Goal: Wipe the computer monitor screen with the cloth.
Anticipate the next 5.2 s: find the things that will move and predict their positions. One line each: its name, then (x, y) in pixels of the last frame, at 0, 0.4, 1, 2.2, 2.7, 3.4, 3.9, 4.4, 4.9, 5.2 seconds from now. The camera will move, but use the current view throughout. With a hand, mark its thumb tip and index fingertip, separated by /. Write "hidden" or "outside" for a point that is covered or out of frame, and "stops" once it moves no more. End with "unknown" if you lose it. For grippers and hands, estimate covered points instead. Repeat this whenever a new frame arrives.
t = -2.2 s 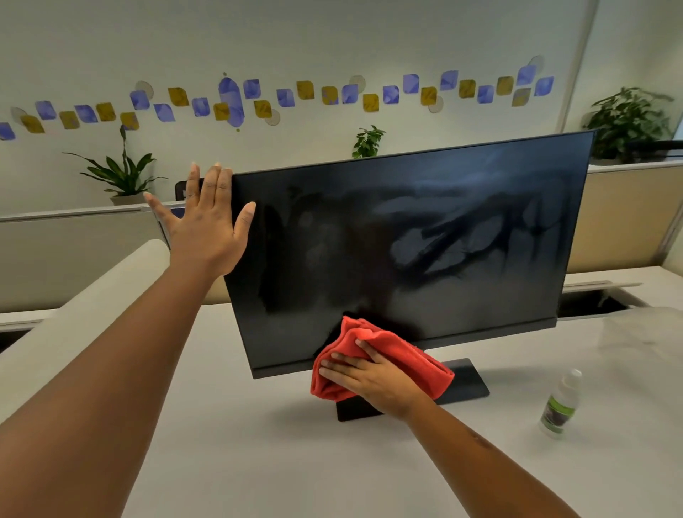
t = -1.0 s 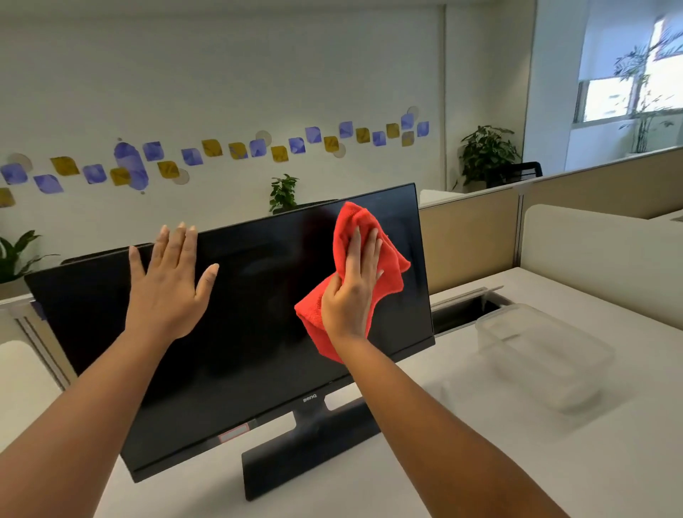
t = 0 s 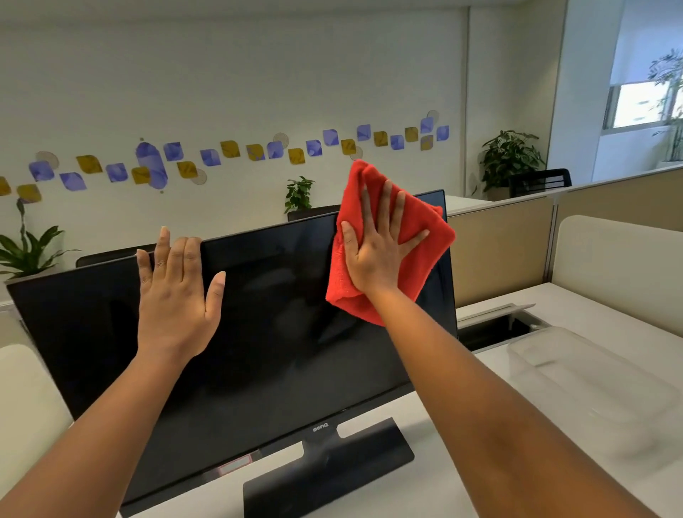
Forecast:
red cloth: (386, 244) (419, 289) (331, 303) (341, 349) (428, 299) (372, 404) (271, 496) (339, 455) (233, 517) outside
left hand: (220, 273)/(192, 238) (221, 273)/(191, 235) (219, 271)/(189, 234) (222, 268)/(194, 240) (222, 266)/(194, 240) (225, 267)/(193, 236) (213, 279)/(184, 233) (99, 319)/(60, 268) (97, 308)/(58, 266) (34, 309)/(3, 263)
right hand: (349, 219)/(377, 184) (401, 260)/(439, 243) (275, 301)/(301, 256) (306, 358)/(305, 319) (406, 271)/(445, 252) (365, 374)/(407, 367) (265, 468)/(288, 414) (321, 435)/(344, 394) (198, 512)/(217, 452) (188, 480)/(196, 425)

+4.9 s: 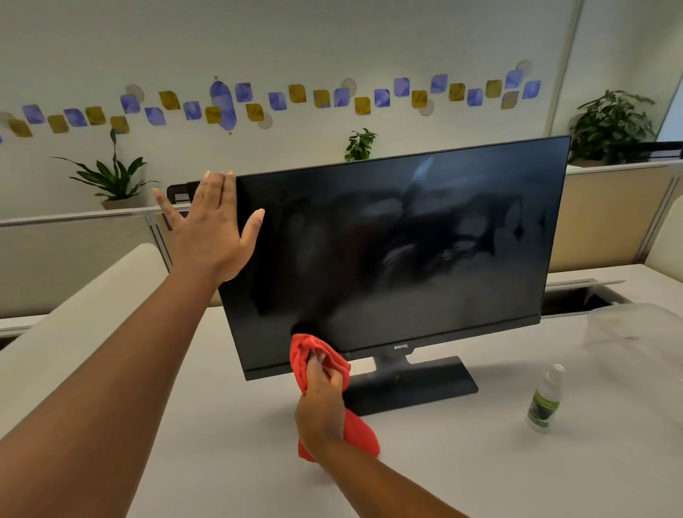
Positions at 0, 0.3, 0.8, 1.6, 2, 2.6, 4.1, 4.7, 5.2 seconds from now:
red cloth: (329, 397) (295, 395) (352, 240) (308, 246) (315, 223) (320, 262) (302, 302) (341, 233) (413, 218)
left hand: (256, 208)/(228, 169) (214, 201)/(192, 161) (202, 221)/(185, 173) (210, 216)/(191, 171) (213, 213)/(192, 168) (217, 213)/(190, 167) (225, 218)/(189, 169) (223, 216)/(190, 169) (233, 213)/(197, 170)
right hand: (302, 388)/(316, 348) (306, 358)/(311, 320) (279, 224)/(314, 180) (255, 259)/(252, 213) (257, 222)/(264, 172) (272, 270)/(270, 226) (262, 323)/(245, 288) (285, 220)/(306, 177) (365, 205)/(383, 162)

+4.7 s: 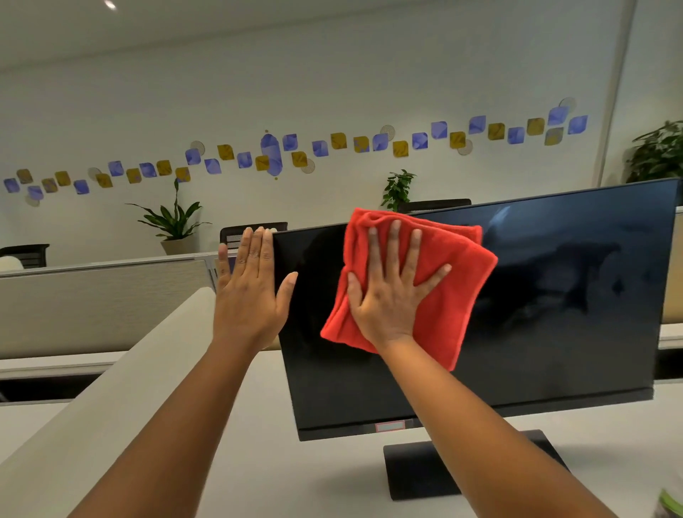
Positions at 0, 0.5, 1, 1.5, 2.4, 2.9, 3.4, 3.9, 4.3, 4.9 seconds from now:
red cloth: (411, 286) (492, 271) (607, 262) (578, 273) (456, 324) (420, 334) (412, 348) (480, 374) (558, 364) (577, 490)
left hand: (293, 271)/(263, 225) (302, 267)/(269, 225) (308, 266)/(272, 224) (306, 265)/(268, 227) (324, 262)/(294, 220) (343, 256)/(320, 213) (346, 255)/(318, 215) (348, 255)/(320, 215) (340, 257)/(318, 217) (455, 434)/(444, 423)
right hand: (351, 272)/(374, 229) (435, 256)/(456, 213) (559, 238)/(596, 201) (519, 247)/(559, 214) (407, 326)/(412, 284) (369, 349)/(362, 308) (366, 368)/(355, 330) (436, 388)/(427, 349) (528, 371)/(513, 332) (545, 446)/(507, 389)

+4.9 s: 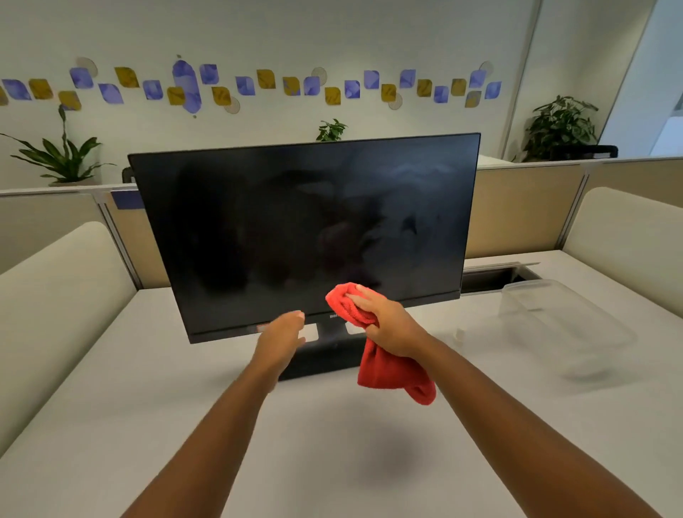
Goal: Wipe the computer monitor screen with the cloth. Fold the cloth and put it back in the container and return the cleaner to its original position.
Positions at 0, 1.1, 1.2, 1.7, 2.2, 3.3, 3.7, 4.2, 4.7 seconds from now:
red cloth: (382, 347) (347, 455) (346, 458) (344, 457) (342, 434) (331, 414) (346, 403) (388, 421) (519, 356)
left hand: (302, 318)/(301, 316) (314, 453)/(304, 416) (316, 453)/(307, 415) (329, 470)/(319, 424) (300, 444)/(304, 444) (298, 400)/(288, 412) (327, 374)/(326, 368) (367, 359)/(365, 353) (414, 354)/(394, 327)
right hand: (367, 322)/(348, 288) (360, 439)/(363, 402) (359, 442)/(358, 410) (374, 504)/(374, 487) (368, 406)/(361, 404) (355, 397)/(372, 372) (356, 411)/(353, 376) (396, 417)/(392, 399) (500, 349)/(497, 329)

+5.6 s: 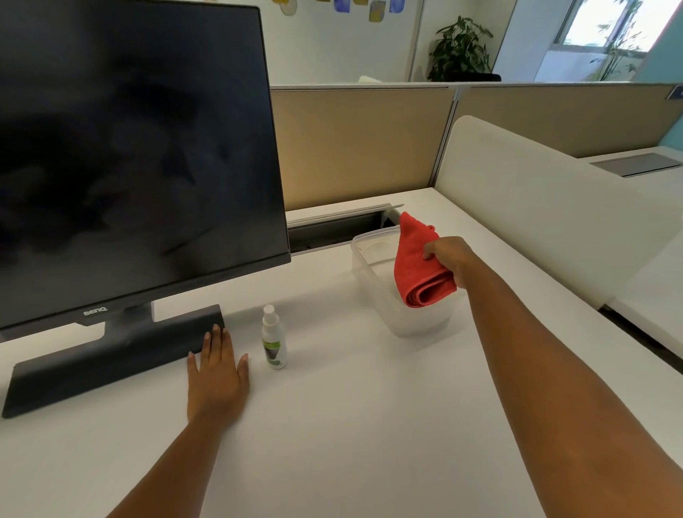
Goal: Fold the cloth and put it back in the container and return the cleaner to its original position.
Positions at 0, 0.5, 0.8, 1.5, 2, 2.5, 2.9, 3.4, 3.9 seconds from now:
red cloth: (422, 264) (403, 268) (395, 277) stops
small white spray bottle with green label: (273, 337) (273, 337) (273, 337) (273, 337) (273, 337) (279, 332) (358, 234) (375, 241) (372, 244)
right hand: (423, 256)/(429, 250) (421, 268)/(427, 267) (403, 271)/(399, 255) (376, 241)/(373, 235) (271, 338)/(264, 306) (275, 337)/(275, 311) (352, 240)/(362, 219) (365, 248)/(378, 229) (368, 240)/(376, 237)

